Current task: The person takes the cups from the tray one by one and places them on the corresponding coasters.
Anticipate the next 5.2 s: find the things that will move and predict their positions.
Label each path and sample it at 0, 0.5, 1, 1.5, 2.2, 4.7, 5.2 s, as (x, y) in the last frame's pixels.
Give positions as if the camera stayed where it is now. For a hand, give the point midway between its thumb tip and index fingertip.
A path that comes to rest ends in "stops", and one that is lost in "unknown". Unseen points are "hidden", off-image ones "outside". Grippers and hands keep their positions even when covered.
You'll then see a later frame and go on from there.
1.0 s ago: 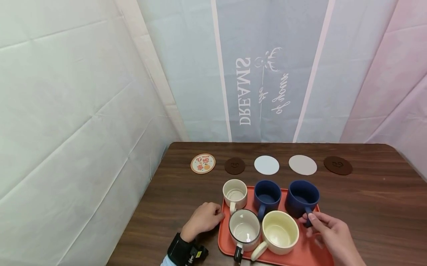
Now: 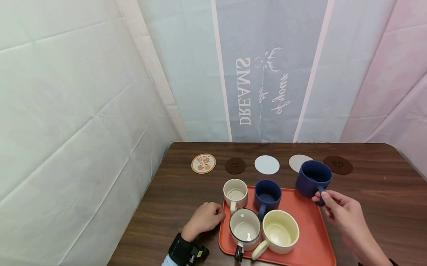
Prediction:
large dark blue mug: (314, 180) (321, 173) (327, 167) (330, 163) (335, 158) hidden (344, 157)
right hand: (323, 195) (333, 186) (338, 180) (343, 175) (349, 169) unknown

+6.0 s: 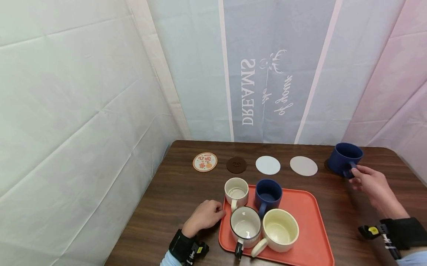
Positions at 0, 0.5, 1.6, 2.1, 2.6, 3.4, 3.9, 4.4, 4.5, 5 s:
large pale yellow mug: (280, 230) (280, 230) (280, 230) (279, 230) (282, 230) hidden hidden hidden (293, 223) (304, 209)
right hand: (357, 169) (320, 193) (279, 263) (266, 261) outside unknown

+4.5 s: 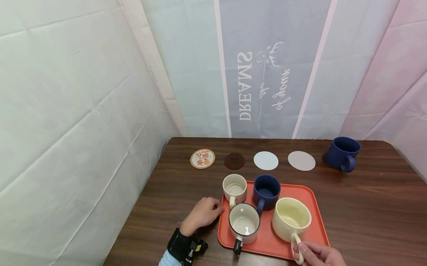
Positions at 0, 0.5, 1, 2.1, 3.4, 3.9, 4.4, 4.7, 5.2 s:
large pale yellow mug: (292, 219) (302, 204) (309, 183) (307, 164) (306, 155) stops
right hand: (299, 251) (312, 235) (316, 209) (315, 184) (316, 169) stops

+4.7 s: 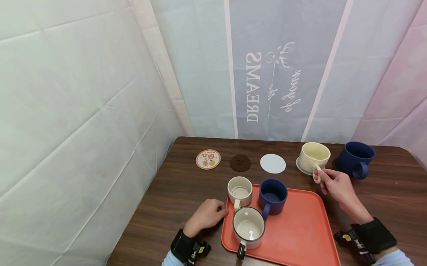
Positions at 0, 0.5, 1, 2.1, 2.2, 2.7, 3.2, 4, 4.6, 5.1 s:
right hand: (324, 173) (323, 174) (323, 175) (321, 223) (312, 222) (271, 225) (271, 222) (272, 221) (275, 218) (278, 217)

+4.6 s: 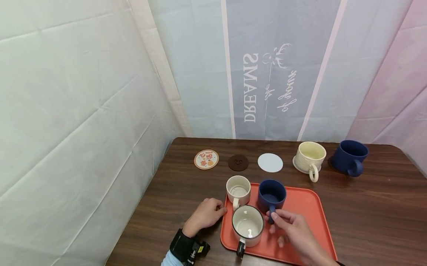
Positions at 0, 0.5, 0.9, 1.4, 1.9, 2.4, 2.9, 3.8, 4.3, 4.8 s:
small dark blue mug: (272, 197) (273, 195) (275, 187) (276, 178) (275, 170) (275, 164) (274, 160) (271, 155) stops
right hand: (273, 216) (276, 215) (279, 206) (281, 195) (281, 185) (280, 179) (279, 174) (276, 166) stops

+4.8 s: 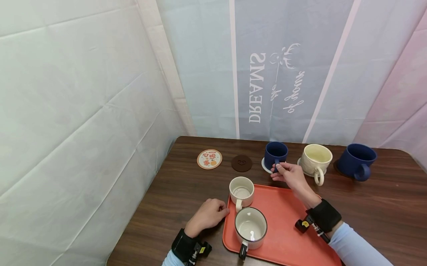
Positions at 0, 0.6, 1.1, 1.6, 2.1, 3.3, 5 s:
small cream mug: (242, 191) (242, 191) (242, 191) (242, 191) (242, 191) (242, 191) (241, 182)
left hand: (229, 215) (229, 215) (229, 216) (230, 216) (232, 214) (246, 211) (246, 201)
right hand: (280, 166) (280, 166) (287, 172) (326, 221) (334, 230) (337, 232) (337, 233)

